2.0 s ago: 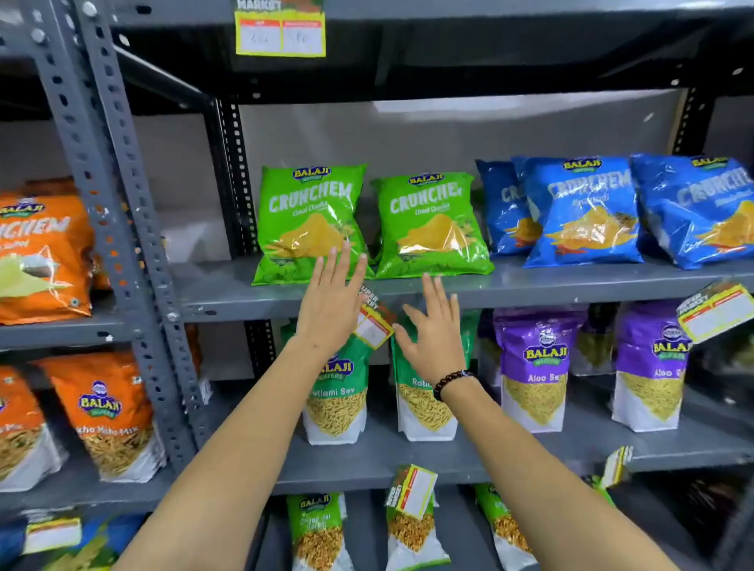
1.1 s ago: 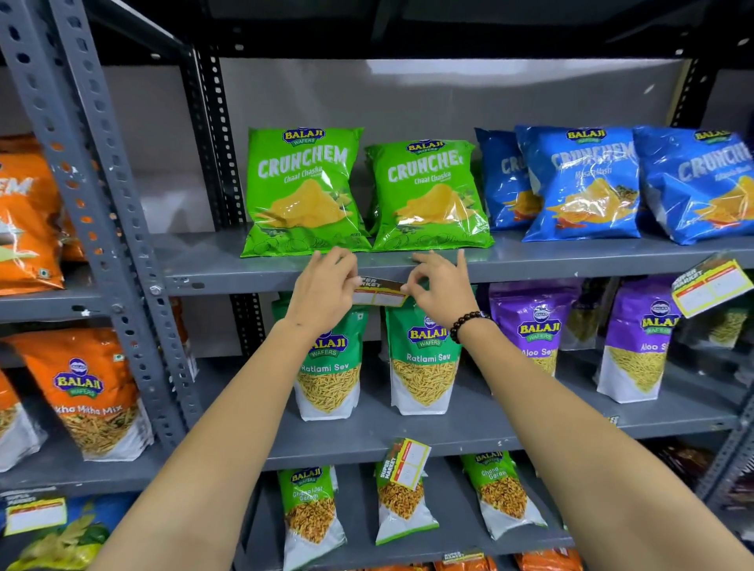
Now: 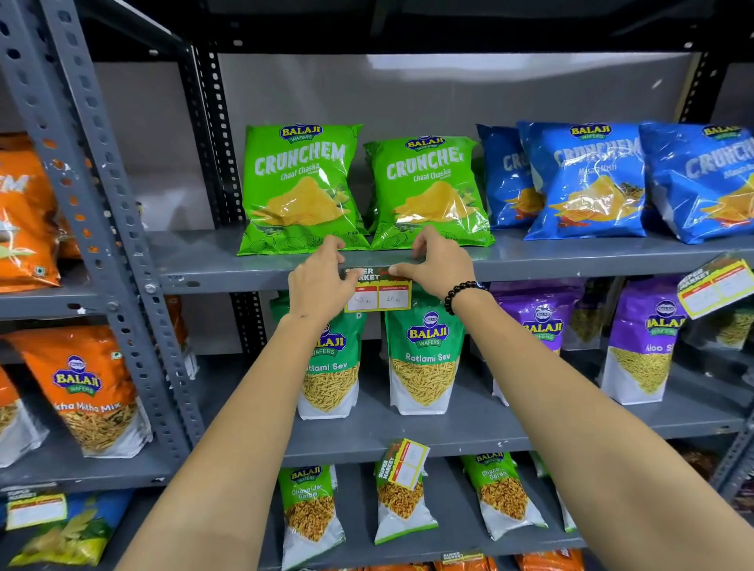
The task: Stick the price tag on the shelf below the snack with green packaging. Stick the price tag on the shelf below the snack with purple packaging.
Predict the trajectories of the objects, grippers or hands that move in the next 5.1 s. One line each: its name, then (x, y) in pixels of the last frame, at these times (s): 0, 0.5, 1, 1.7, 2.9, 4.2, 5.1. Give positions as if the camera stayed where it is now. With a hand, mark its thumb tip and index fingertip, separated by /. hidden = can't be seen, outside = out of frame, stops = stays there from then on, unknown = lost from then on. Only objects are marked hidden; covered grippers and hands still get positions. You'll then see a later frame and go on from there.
yellow and white price tag: (404, 463) (404, 463) (404, 463) (397, 469) (379, 467) stops
left hand: (360, 267)/(342, 248) (337, 285)/(342, 257) (374, 465)/(359, 442) (380, 478)/(379, 480) (354, 449)/(349, 453) (368, 455)/(351, 442) (589, 466)/(565, 446)
right hand: (387, 267)/(414, 253) (428, 274)/(423, 258) (413, 420)/(401, 405) (396, 439)/(397, 443) (403, 452)/(405, 456) (383, 452)/(405, 432) (628, 430)/(611, 405)

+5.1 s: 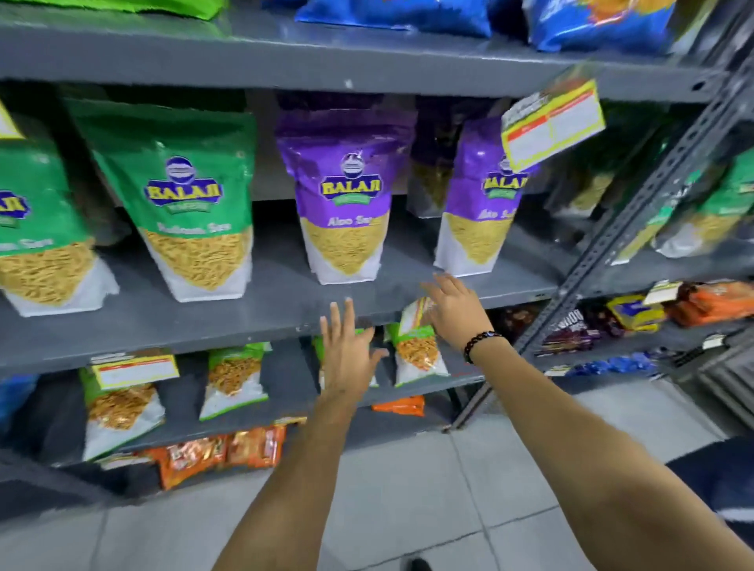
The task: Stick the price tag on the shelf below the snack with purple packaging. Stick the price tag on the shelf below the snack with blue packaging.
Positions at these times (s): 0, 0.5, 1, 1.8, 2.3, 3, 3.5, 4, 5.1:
yellow and white price tag: (415, 314) (419, 312) (428, 315) (434, 329) (436, 327) (437, 318) (439, 320) (444, 317) (491, 329)
yellow and white price tag: (551, 120) (551, 120) (551, 120) (551, 120) (551, 120) (551, 120) (551, 120) (551, 120) (536, 121)
left hand: (386, 346)/(371, 326) (416, 303)/(402, 279) (431, 295)/(432, 293) (407, 307)/(409, 303) (400, 341)/(403, 329) (399, 311)/(395, 306) (421, 307)/(398, 296) (419, 317)/(401, 293) (510, 112)/(492, 120)
right hand: (433, 308)/(425, 281) (447, 305)/(445, 286) (434, 329)/(436, 327) (452, 327)/(451, 331) (459, 315)/(459, 320) (457, 307)/(465, 307) (433, 304)/(459, 283) (459, 298)/(466, 274) (593, 68)/(592, 67)

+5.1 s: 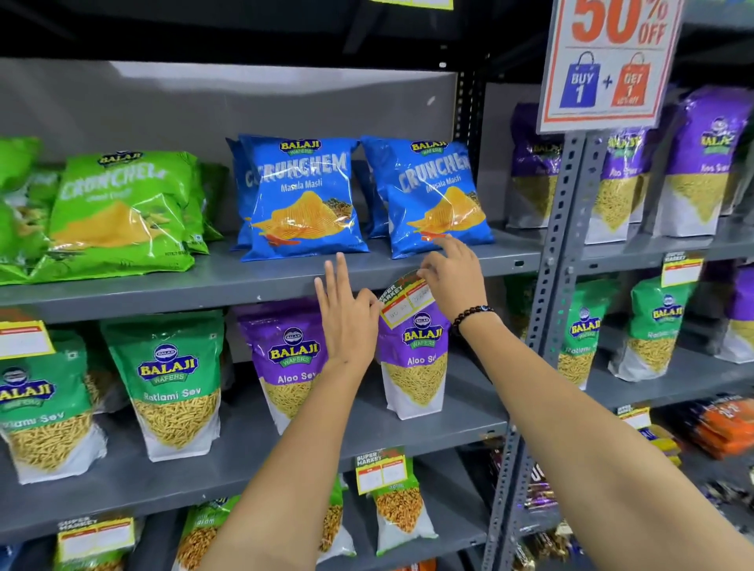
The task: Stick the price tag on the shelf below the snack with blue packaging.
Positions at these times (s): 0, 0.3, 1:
yellow and white price tag: (404, 299) (405, 306) (390, 294)
left hand: (375, 298)/(368, 303) (369, 297)/(365, 303) (356, 273)/(349, 275)
right hand: (424, 268)/(427, 266) (428, 282)/(433, 286) (412, 267)/(420, 272)

